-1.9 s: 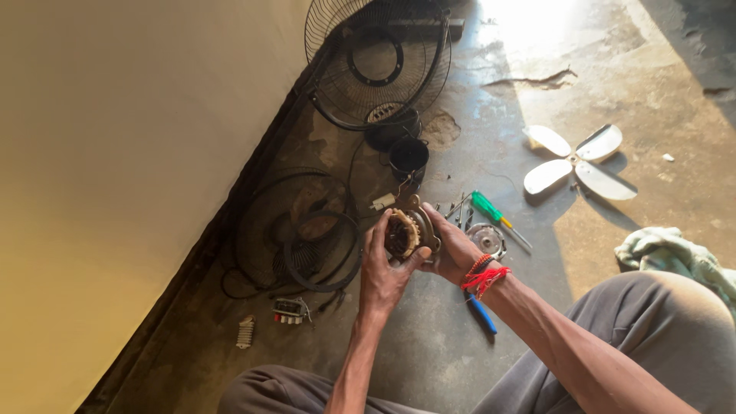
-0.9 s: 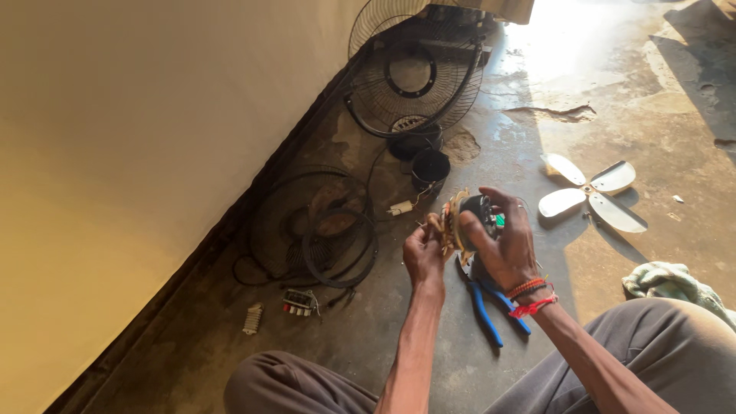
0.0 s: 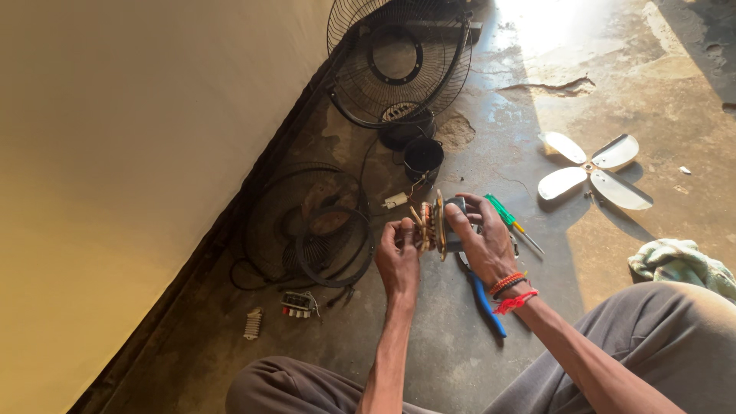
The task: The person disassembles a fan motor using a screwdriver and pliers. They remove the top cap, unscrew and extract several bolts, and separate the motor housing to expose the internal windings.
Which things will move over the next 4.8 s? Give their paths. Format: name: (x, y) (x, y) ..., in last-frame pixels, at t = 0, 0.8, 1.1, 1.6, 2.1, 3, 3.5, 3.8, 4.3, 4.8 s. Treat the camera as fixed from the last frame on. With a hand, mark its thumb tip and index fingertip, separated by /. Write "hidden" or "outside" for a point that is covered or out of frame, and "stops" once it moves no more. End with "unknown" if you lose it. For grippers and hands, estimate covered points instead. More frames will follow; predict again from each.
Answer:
motor housing with copper stator windings: (444, 225) (449, 214) (454, 215) (461, 218) (467, 214) (470, 227) (444, 248) (435, 254) (442, 285) (442, 285)
metal rotor with shaft: (419, 230) (427, 210) (439, 205) (444, 203) (395, 177) (410, 235) (408, 256) (406, 272) (403, 307) (403, 307)
left hand: (411, 219)/(416, 230) (408, 211)/(408, 208) (421, 198)/(416, 200) (447, 220)/(437, 194) (370, 185)/(391, 191) (406, 229)/(402, 250) (455, 281)/(423, 227) (448, 269)/(420, 221) (355, 251)/(352, 246) (391, 290)/(383, 280)
right hand: (450, 209)/(461, 194) (480, 193)/(459, 199) (489, 195)/(461, 203) (489, 192)/(449, 203) (506, 195)/(464, 195) (492, 208)/(457, 213) (462, 227)/(440, 240) (465, 213)/(469, 227) (512, 230)/(519, 217) (531, 280)/(534, 262)

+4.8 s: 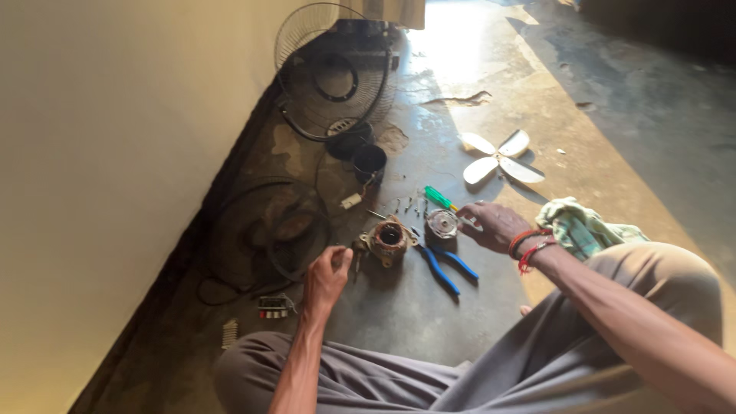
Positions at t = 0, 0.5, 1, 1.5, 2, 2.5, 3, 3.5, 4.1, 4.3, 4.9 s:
motor housing with copper stator windings: (389, 239) (389, 239) (389, 239) (423, 194) (475, 67) (461, 41) (432, 53) (423, 62) (415, 71) (415, 79) (423, 106)
left hand: (350, 249)/(343, 246) (377, 226)/(370, 218) (377, 230)/(358, 227) (412, 224)/(392, 210) (452, 111)/(433, 89) (431, 90)/(416, 60) (408, 102)/(392, 75) (396, 104)/(382, 78) (385, 111)/(375, 87) (380, 114)/(375, 91) (385, 133)/(380, 122)
right hand: (459, 228)/(461, 216) (433, 214)/(439, 196) (432, 215)/(441, 176) (443, 189)/(436, 181) (514, 91)/(513, 61) (502, 83)/(498, 40) (477, 90)/(472, 52) (463, 97)/(461, 61) (452, 96)/(452, 75) (471, 83)/(457, 81) (463, 100)/(449, 90)

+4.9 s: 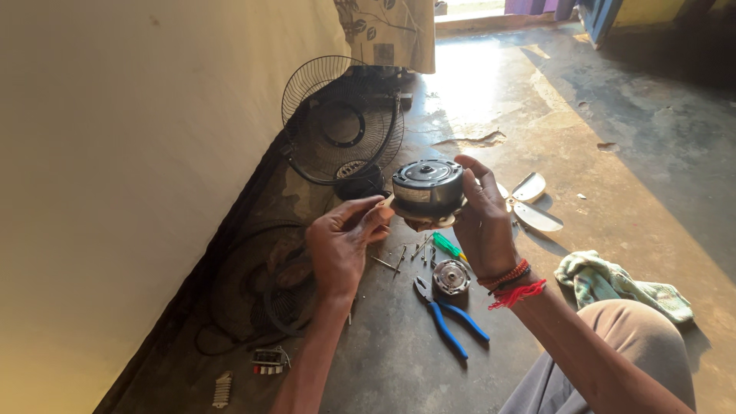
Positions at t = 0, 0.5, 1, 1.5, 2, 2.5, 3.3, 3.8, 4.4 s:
motor housing with copper stator windings: (428, 193) (423, 201) (407, 215) (411, 219) (407, 214) (398, 214) (397, 217) (398, 216) (399, 222)
left hand: (387, 210)/(381, 195) (384, 213)/(378, 200) (372, 218)/(366, 200) (381, 231)/(379, 216) (380, 226)/(390, 212) (372, 231)/(367, 205) (367, 229)/(368, 202) (369, 228)/(368, 203) (370, 229)/(367, 208)
right hand: (473, 175)/(456, 159) (457, 182)/(445, 170) (439, 208)/(416, 216) (441, 194)/(414, 205) (443, 204)/(428, 181) (430, 217)/(421, 185) (428, 228)/(416, 191) (426, 227)/(416, 192) (425, 223)/(413, 202)

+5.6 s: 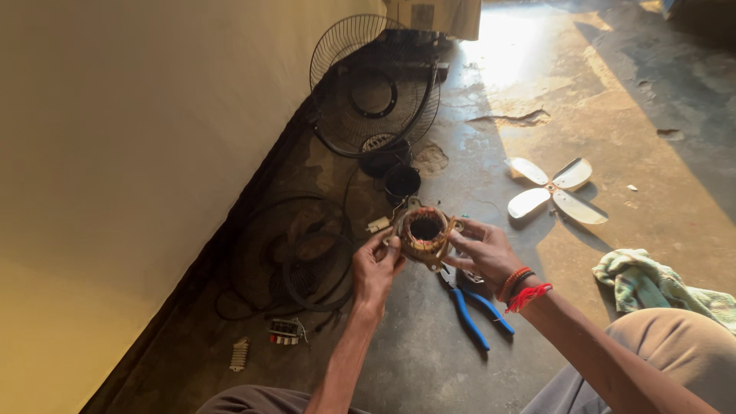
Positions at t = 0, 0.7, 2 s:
motor housing with copper stator windings: (424, 232) (407, 264) (408, 264)
metal rotor with shaft: hidden (364, 264) (465, 218)
left hand: (398, 239)/(399, 229) (385, 275)/(379, 263) (465, 234)/(476, 242)
right hand: (451, 231)/(446, 222) (436, 267)/(432, 252) (542, 234)/(544, 219)

